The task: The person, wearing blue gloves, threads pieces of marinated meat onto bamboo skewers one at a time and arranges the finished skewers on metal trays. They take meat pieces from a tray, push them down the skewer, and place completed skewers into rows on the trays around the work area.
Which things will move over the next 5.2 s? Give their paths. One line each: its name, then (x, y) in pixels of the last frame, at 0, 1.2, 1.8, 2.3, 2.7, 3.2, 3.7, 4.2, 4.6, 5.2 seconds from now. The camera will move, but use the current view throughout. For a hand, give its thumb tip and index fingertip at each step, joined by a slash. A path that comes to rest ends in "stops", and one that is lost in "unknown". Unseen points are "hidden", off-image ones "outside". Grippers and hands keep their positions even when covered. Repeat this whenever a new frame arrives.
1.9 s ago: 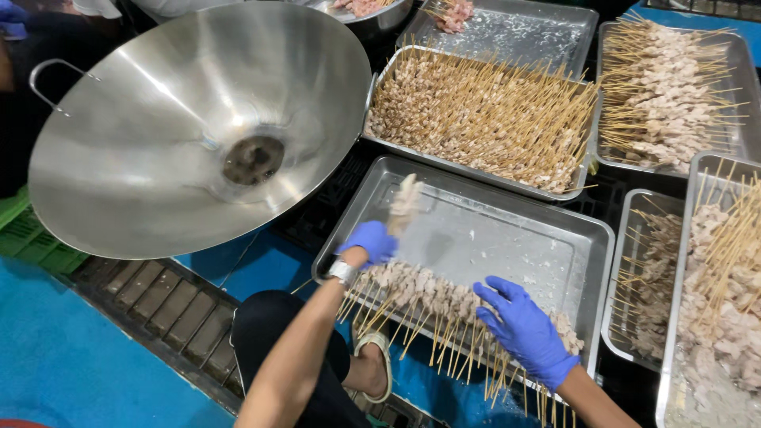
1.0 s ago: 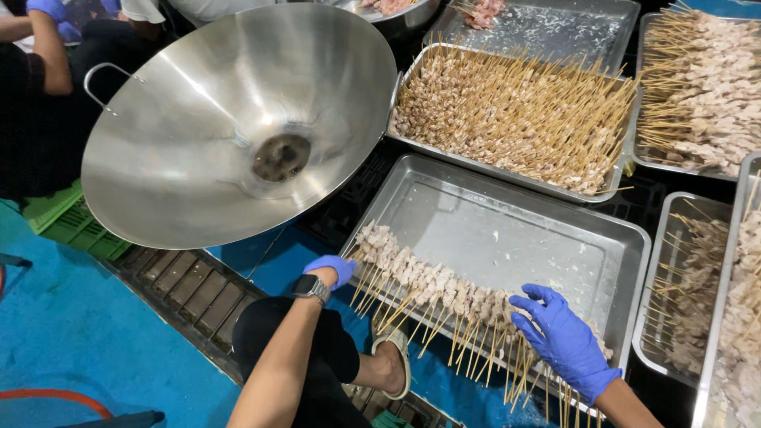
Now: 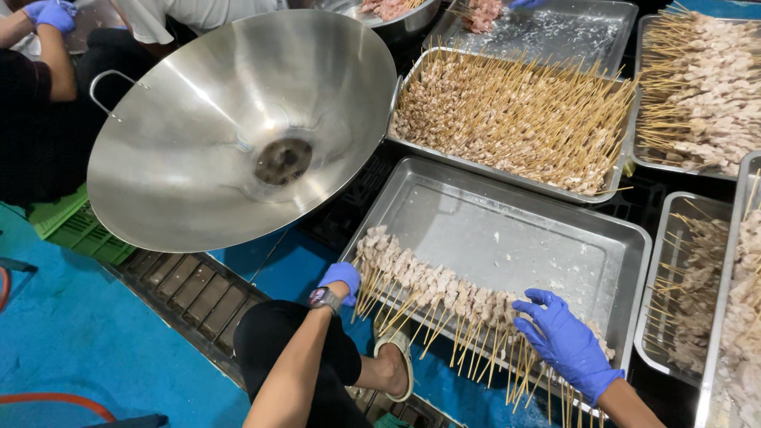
left hand: (356, 288)/(351, 283) (351, 284)/(348, 287) (364, 276)/(354, 285) (344, 265)/(341, 264) (344, 262)/(341, 258) (338, 286)/(331, 282) (381, 250)/(364, 224) (403, 257)/(397, 231) (435, 280)/(427, 249) (489, 363)/(490, 310)
right hand: (517, 323)/(515, 302) (517, 322)/(515, 305) (516, 324)/(514, 306) (517, 325)/(514, 308) (516, 326)/(514, 308) (516, 326)/(514, 308) (521, 325)/(518, 306) (524, 321)/(525, 305) (581, 306)/(591, 295) outside

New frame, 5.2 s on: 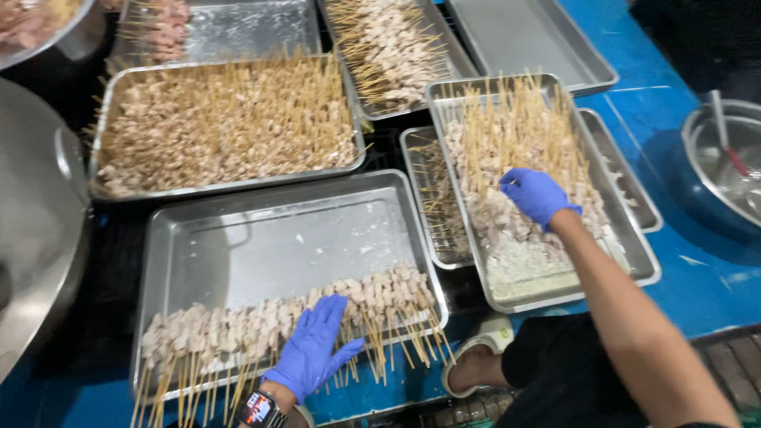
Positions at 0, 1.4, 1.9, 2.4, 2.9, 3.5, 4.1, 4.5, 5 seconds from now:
bunch of pale meat skewers: hidden (498, 204) (498, 208) (499, 222) (487, 228) (481, 228) (486, 231) (497, 240) (506, 237)
left hand: (361, 347)/(339, 301) (331, 333)/(318, 293) (330, 330)/(316, 291) (329, 326)/(314, 288) (328, 326)/(314, 288) (377, 283)/(366, 258) (477, 223)/(462, 212) (495, 234)/(490, 229) (502, 232)/(494, 230)
right hand: (503, 190)/(504, 187) (487, 183)/(488, 181) (487, 189)/(487, 186) (488, 200)/(504, 143) (478, 206)/(497, 143) (469, 200)/(492, 142) (481, 203)/(473, 189) (511, 227)/(508, 219) (525, 218)/(525, 210)

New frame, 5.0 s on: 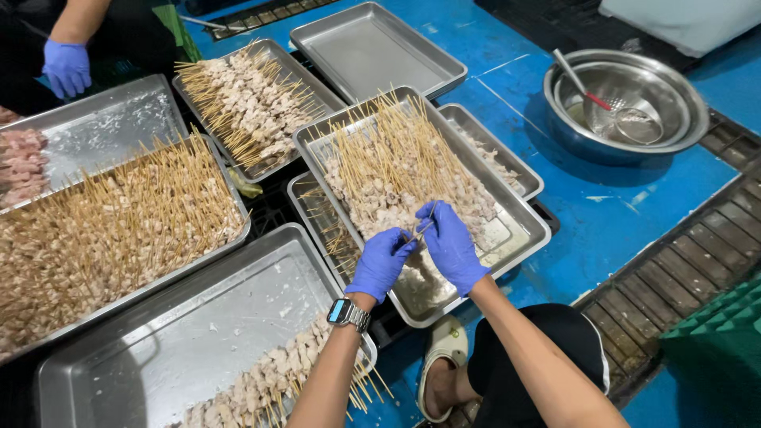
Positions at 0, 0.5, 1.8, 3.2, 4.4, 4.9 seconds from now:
bunch of pale meat skewers: (417, 247) (408, 247) (405, 249) (412, 258) (304, 262) outside
left hand: (413, 244)/(407, 244) (402, 237)/(398, 237) (393, 230)/(388, 224) (414, 258)/(409, 239) (334, 263)/(348, 256) outside
right hand: (425, 224)/(422, 218) (423, 219)/(418, 212) (423, 223)/(424, 221) (411, 242)/(413, 235) (344, 301)/(331, 283) (329, 351)/(312, 320)

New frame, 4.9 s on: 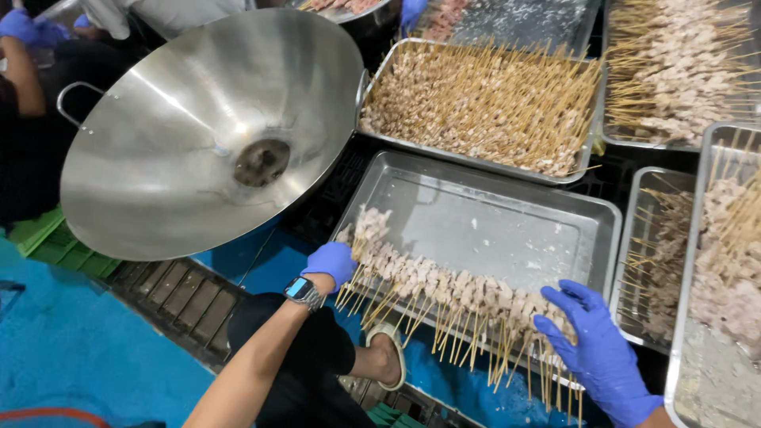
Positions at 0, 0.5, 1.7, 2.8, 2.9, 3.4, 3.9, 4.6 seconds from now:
bunch of pale meat skewers: (366, 234) (361, 252) hidden hidden hidden hidden hidden hidden
left hand: (358, 263)/(350, 264) (361, 279)/(347, 281) (372, 254)/(363, 229) (398, 248)/(396, 232) (398, 238)/(396, 220) (381, 233)/(381, 206) stops
right hand: (536, 325)/(546, 290) (543, 326)/(550, 291) (544, 328)/(552, 294) (734, 286)/(743, 278) outside outside outside outside

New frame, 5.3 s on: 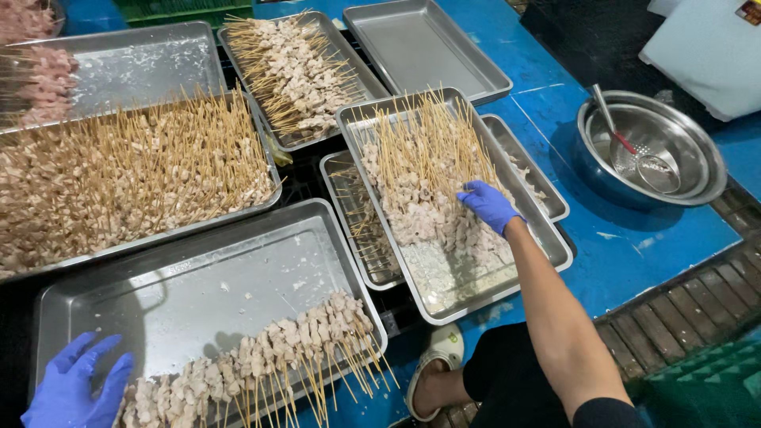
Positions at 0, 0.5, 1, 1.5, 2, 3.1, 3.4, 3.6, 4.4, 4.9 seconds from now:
bunch of pale meat skewers: (465, 221) (448, 216) (447, 218) (456, 228) (432, 240) (439, 257) (435, 254) stops
left hand: (138, 355)/(114, 330) (138, 357)/(117, 336) (132, 365)/(113, 342) (129, 368)/(110, 342) (211, 336)/(204, 309) (437, 246)/(436, 242) (433, 245)/(433, 241) (429, 242)/(430, 239) stops
right hand: (455, 194)/(458, 187) (438, 187)/(446, 175) (436, 189)/(438, 193) (445, 202)/(446, 211) (430, 219)/(426, 221) (455, 234)/(453, 232) (458, 231)/(454, 227) (452, 232)/(448, 228) (436, 244)/(433, 237) (437, 240)/(440, 234)

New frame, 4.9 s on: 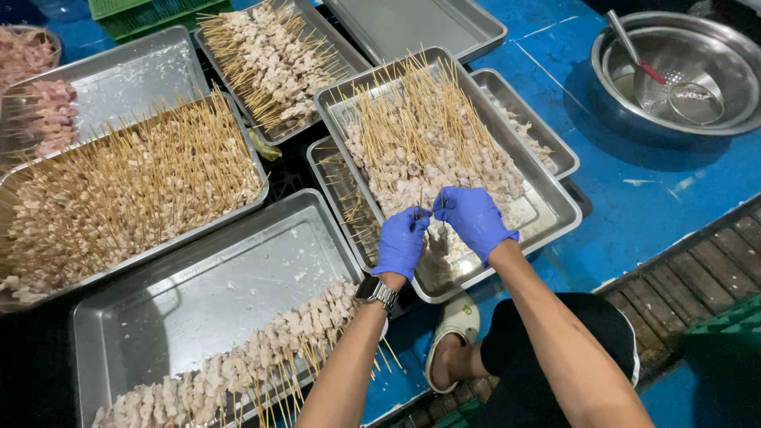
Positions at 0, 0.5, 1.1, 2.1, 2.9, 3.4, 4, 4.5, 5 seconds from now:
bunch of pale meat skewers: (432, 228) (429, 228) (424, 232) (414, 230) (418, 227) (420, 224) stops
left hand: (427, 219)/(427, 215) (427, 218)/(427, 214) (420, 220)/(423, 215) (405, 212)/(408, 209) (410, 213)/(414, 208) (414, 214)/(415, 208) (423, 210)/(421, 198) (426, 217)/(416, 209) (420, 215)/(414, 203)
right hand: (437, 214)/(439, 208) (434, 223)/(435, 211) (439, 252)/(439, 244) (428, 246)/(424, 232) (428, 243)/(433, 232) (432, 233)/(438, 224) (435, 216)/(436, 213) (423, 218)/(427, 214) (429, 213)/(424, 203)

